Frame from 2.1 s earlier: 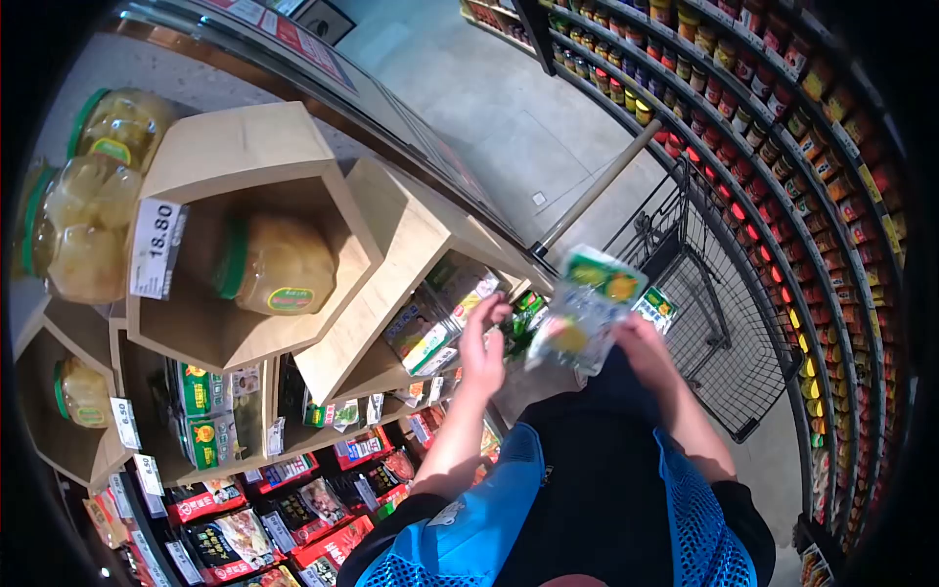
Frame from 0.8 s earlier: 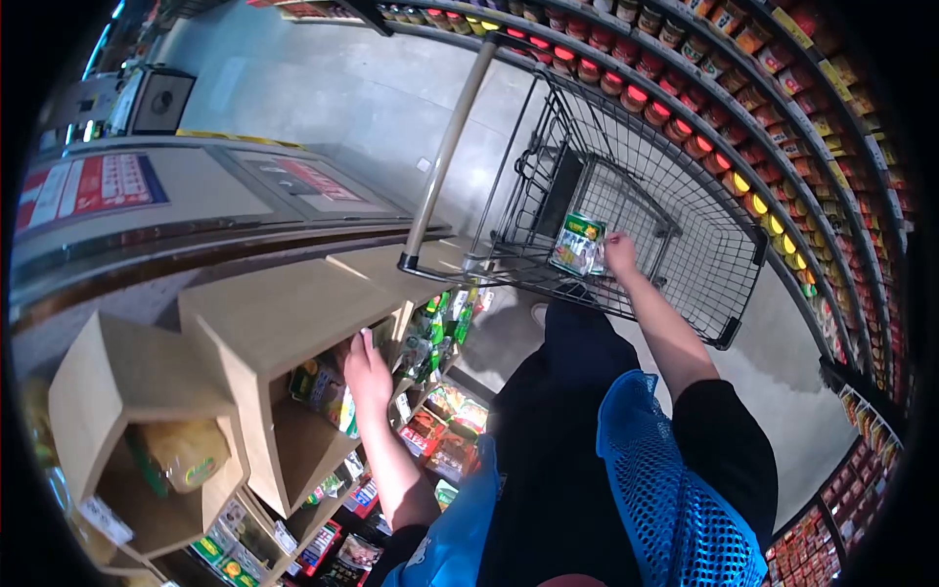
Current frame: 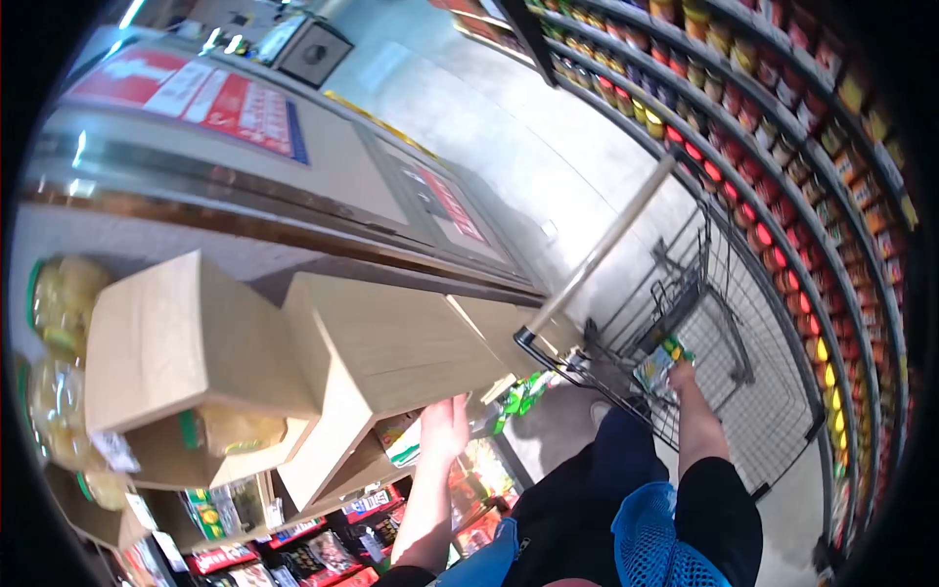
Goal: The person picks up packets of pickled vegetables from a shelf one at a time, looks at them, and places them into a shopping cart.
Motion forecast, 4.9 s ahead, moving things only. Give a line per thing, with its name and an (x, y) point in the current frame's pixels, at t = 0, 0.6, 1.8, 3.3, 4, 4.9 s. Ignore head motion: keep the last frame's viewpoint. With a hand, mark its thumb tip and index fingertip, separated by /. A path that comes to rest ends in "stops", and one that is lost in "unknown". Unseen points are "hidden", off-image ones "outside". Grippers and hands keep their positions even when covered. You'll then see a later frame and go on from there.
green-topped pickled vegetable packet: (662, 367) (563, 455) (446, 402) hidden hidden hidden
green-topped pickled vegetable packet: hidden hidden (658, 440) (664, 368) (672, 360) (435, 386)
left hand: (460, 394)/(459, 385) (473, 465)/(446, 434) (454, 402)/(456, 398) (449, 396)/(445, 391) (448, 393)/(443, 386) (385, 424)/(374, 409)
right hand: (671, 367)/(675, 364) (593, 480)/(605, 484) unknown

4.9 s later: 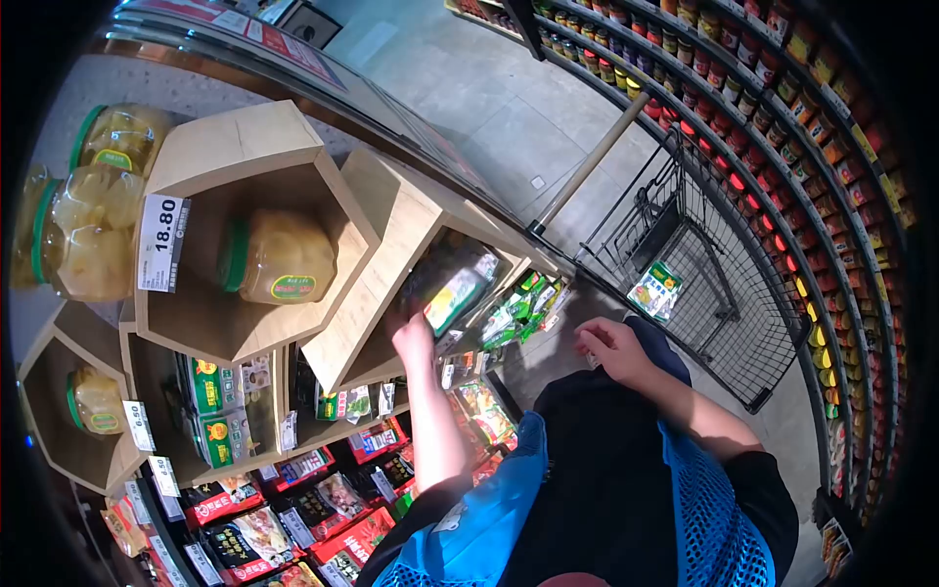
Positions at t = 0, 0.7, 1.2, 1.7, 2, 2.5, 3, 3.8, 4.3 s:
green-topped pickled vegetable packet: (654, 292) (654, 292) (658, 284) (657, 289) (657, 283) (551, 322) (453, 294) hidden hidden
left hand: (419, 294)/(406, 285) (483, 265)/(479, 263) (478, 266)/(472, 271) (479, 270)/(476, 272) (480, 267)/(476, 267) (519, 320)/(501, 290) (428, 290)/(421, 283) (480, 265)/(468, 254) (474, 267)/(462, 267)
right hand: (583, 335)/(577, 334) (678, 296)/(681, 302) (641, 285)/(648, 294) (647, 305)/(653, 302) (660, 282)/(658, 288) (583, 339)/(576, 340) (578, 358)/(573, 365) (697, 297)/(695, 301) (653, 299)/(658, 302)

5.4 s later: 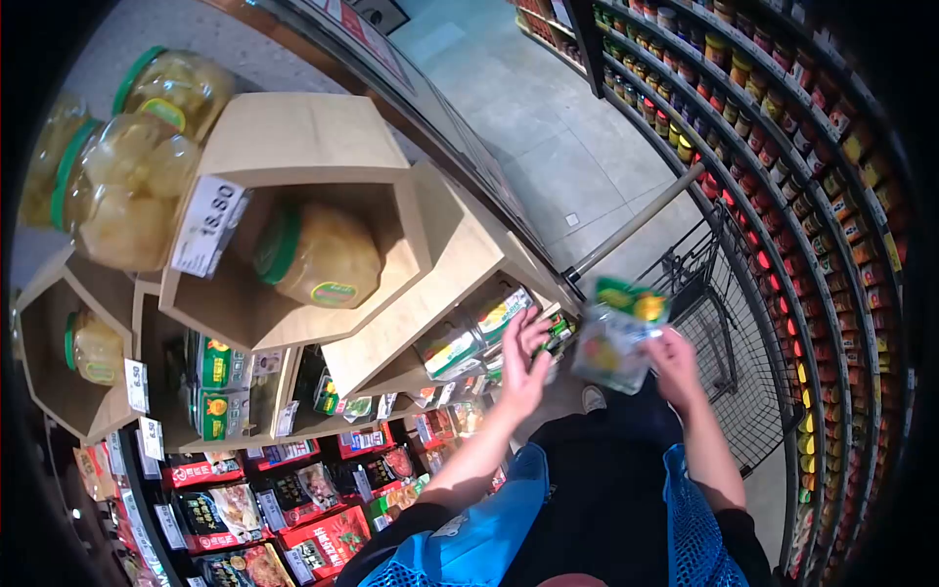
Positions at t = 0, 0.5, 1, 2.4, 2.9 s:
green-topped pickled vegetable packet: (619, 335) (468, 341) (505, 312) (511, 316) (513, 314)
left hand: (551, 351)/(522, 312) (448, 345)/(404, 331) (492, 307)/(494, 292) (494, 311)/(495, 299) (496, 329)/(498, 311)
right hand: (647, 343)/(641, 335) (566, 424)/(575, 404) (639, 398)/(647, 382) (683, 349)/(681, 356) (684, 364)/(677, 349)

